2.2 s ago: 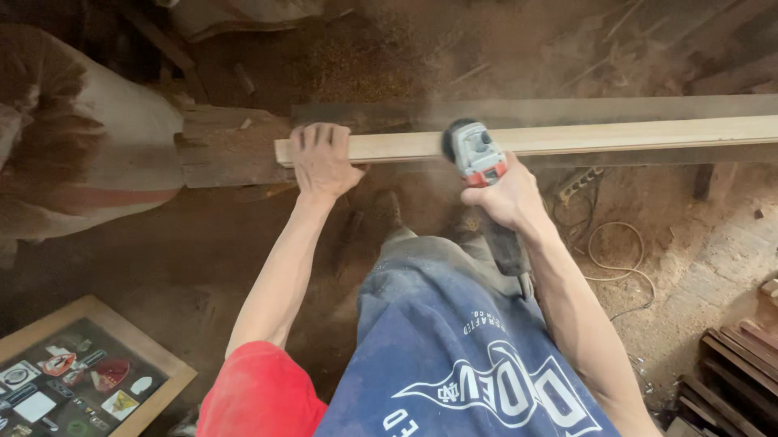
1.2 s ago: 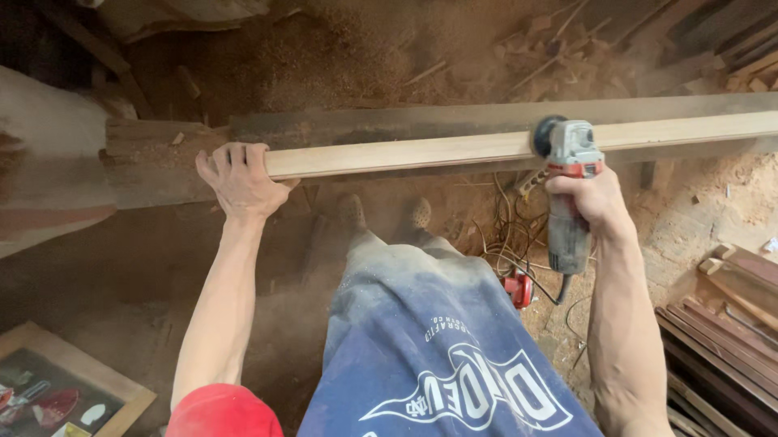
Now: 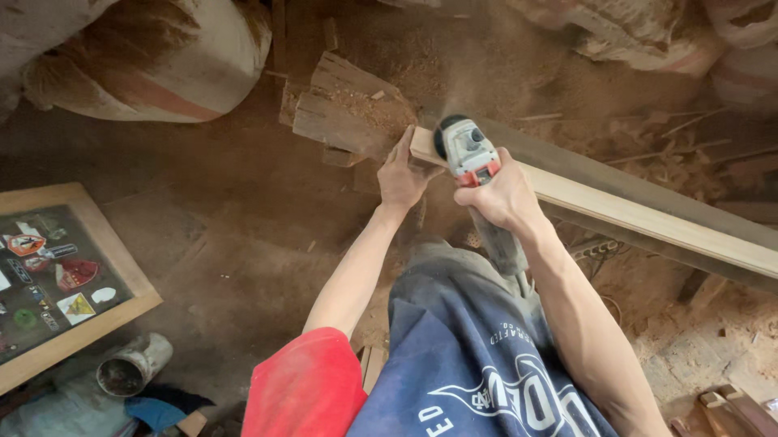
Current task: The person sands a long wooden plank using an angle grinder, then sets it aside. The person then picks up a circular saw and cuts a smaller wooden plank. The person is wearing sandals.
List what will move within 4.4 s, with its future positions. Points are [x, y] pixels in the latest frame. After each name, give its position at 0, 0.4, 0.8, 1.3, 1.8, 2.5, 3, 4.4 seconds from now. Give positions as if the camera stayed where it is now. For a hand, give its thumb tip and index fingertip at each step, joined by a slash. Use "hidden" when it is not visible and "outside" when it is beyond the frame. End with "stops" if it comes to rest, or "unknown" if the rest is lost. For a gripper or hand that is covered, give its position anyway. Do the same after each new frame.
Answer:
grey and red angle grinder: [480, 185] [457, 185] [533, 219] [708, 315] [719, 365] [671, 412] [725, 398] [630, 315]
long pale wooden plank: [608, 209] [616, 213] [662, 224] [696, 227] [762, 251] [737, 237] outside outside
left hand: [442, 167]/[409, 126] [428, 168]/[405, 127] [447, 168]/[411, 116] [540, 204]/[561, 154] [669, 240]/[729, 204] [683, 232]/[703, 187] [747, 327]/[769, 319] [629, 329]/[624, 318]
right hand: [460, 193]/[483, 168] [441, 195]/[463, 165] [519, 229]/[541, 205] [748, 307]/[724, 285] [748, 373]/[719, 351] [703, 431]/[693, 412] [738, 405]/[724, 385] [611, 324]/[620, 313]

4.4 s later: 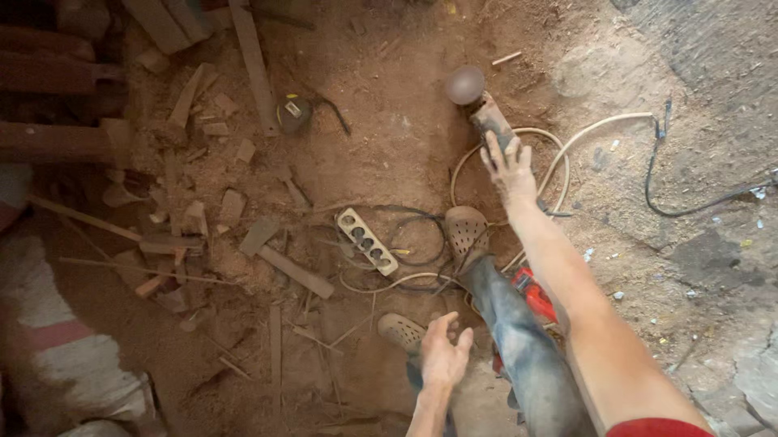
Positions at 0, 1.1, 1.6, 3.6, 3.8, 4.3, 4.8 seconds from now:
grey and red angle grinder: [487, 118] [520, 133] stops
left hand: [469, 332]/[454, 313] outside outside outside outside outside outside
right hand: [506, 173]/[483, 146] outside outside unknown

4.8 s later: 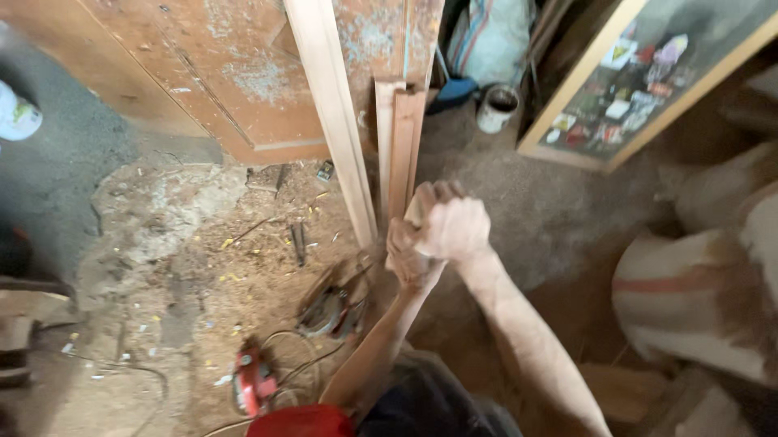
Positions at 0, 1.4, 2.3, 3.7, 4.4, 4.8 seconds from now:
long pale wooden plank: [413, 218] [359, 152] stops
short reddish notched plank: [405, 152] [405, 141] [394, 226] outside outside outside
left hand: [447, 238]/[414, 216] [393, 259]/[370, 277] [418, 262]/[394, 279] outside outside [383, 407]/[374, 417]
right hand: [400, 221]/[428, 203] [393, 108]/[394, 87] [409, 230]/[390, 206] outside [378, 416]/[373, 401] [366, 349]/[362, 334]

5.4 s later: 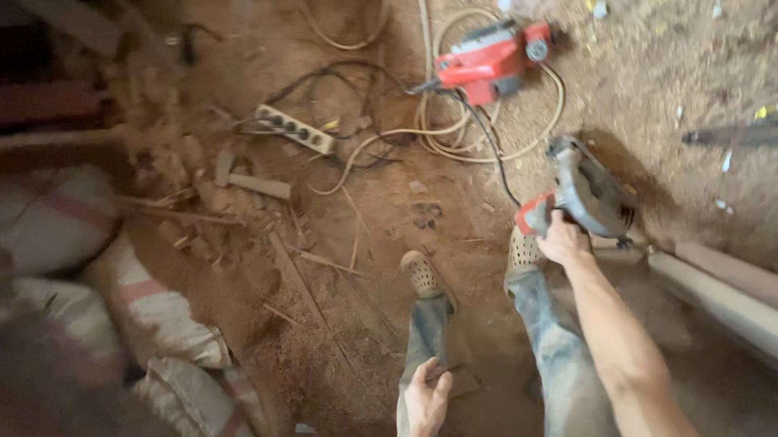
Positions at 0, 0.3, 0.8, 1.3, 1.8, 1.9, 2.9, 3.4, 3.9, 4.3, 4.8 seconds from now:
grey and red circular saw: [581, 197] [556, 285] outside outside outside outside outside outside outside outside outside
left hand: [448, 376]/[434, 360] [434, 399]/[422, 379] outside outside outside outside outside outside outside outside outside
right hand: [537, 237]/[554, 213] [528, 311]/[541, 282] outside outside outside outside outside outside outside outside outside

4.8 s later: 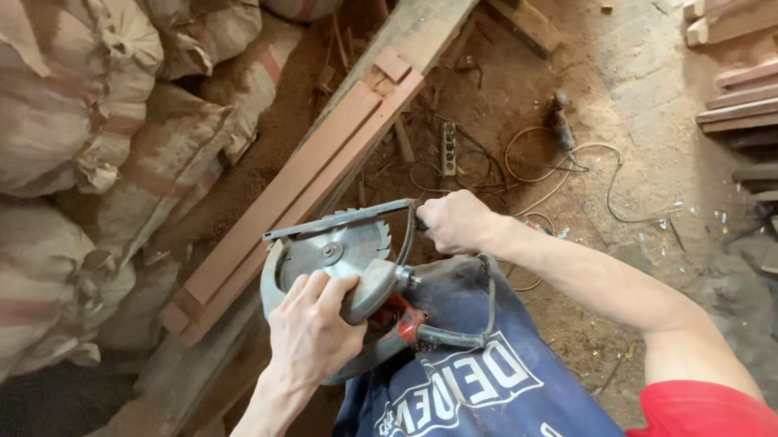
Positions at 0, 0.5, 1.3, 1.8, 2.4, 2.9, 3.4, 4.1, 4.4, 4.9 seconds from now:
grey and red circular saw: [338, 277] [347, 270] [345, 269] [343, 269] [348, 266] [351, 261] [340, 269] [346, 274] [346, 281] [349, 279]
left hand: [354, 315]/[353, 280] [358, 316]/[359, 285] [355, 311]/[355, 280] [355, 310]/[349, 285] [359, 306]/[356, 277] [358, 307]/[356, 273] [357, 310]/[357, 281] [367, 326]/[367, 306] [369, 340]/[369, 314] [371, 334]/[370, 309]
right hand: [430, 234]/[432, 221] [426, 230]/[435, 246] [438, 228]/[428, 196] [422, 250]/[416, 227] [432, 225]/[431, 209] [431, 211]/[440, 226] [423, 252]/[419, 299] [424, 262]/[442, 300] [422, 281]/[439, 324] [417, 303]/[438, 303]

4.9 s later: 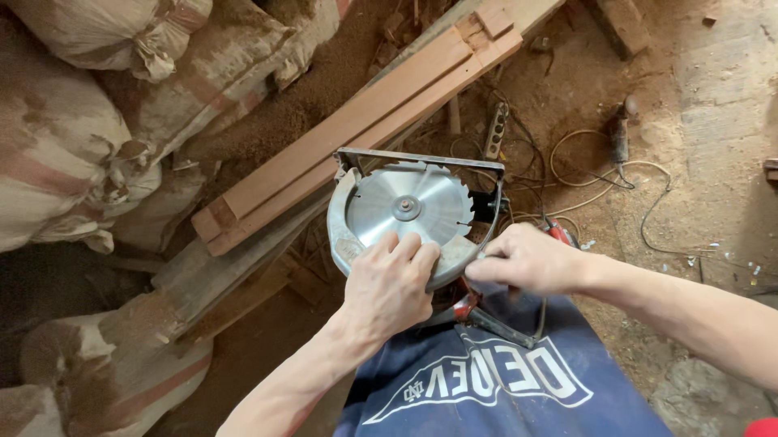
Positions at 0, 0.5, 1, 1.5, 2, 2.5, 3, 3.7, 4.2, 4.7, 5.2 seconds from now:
grey and red circular saw: [407, 227] [397, 213] [396, 207] [398, 209] [377, 213] [388, 209] [417, 200] [519, 159] [515, 44] outside outside
left hand: [419, 287]/[427, 261] [417, 267]/[421, 238] [415, 258]/[420, 227] [412, 258]/[415, 237] [408, 253]/[406, 232] [415, 245]/[412, 225] [446, 237]/[447, 213] [536, 202]/[543, 175] [534, 86]/[542, 57] [497, 28]/[501, 1] [507, 14]/outside
right hand: [472, 268]/[491, 274] [471, 250]/[478, 238] [472, 235]/[473, 238] [498, 156]/[482, 141] [452, 234]/[460, 190] [463, 204]/[468, 191] [498, 212]/[508, 187] [589, 186]/[606, 160] [602, 68]/[600, 81] outside [507, 102]/[509, 80]

